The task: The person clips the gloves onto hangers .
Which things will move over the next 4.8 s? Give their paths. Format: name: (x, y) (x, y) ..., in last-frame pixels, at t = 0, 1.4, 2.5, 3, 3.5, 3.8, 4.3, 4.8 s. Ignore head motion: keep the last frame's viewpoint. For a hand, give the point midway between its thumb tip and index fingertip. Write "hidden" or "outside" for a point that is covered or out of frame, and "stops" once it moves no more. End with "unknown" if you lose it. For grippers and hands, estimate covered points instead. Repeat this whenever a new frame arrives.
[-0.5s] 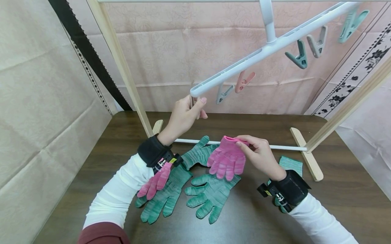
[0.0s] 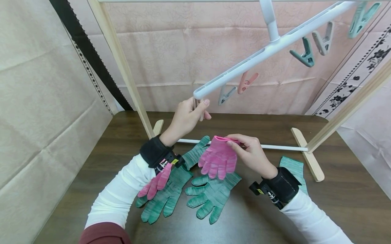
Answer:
light blue clip hanger: (272, 48) (274, 46) (273, 45) (273, 45) (273, 44) (266, 44) (262, 45) (262, 47)
pink knit glove: (219, 157) (202, 149) (200, 146) (201, 144) (208, 144) (205, 138) (210, 136) (204, 132)
right hand: (225, 141) (208, 131) (207, 125) (208, 123) (208, 118) (209, 115) (212, 118) (212, 122)

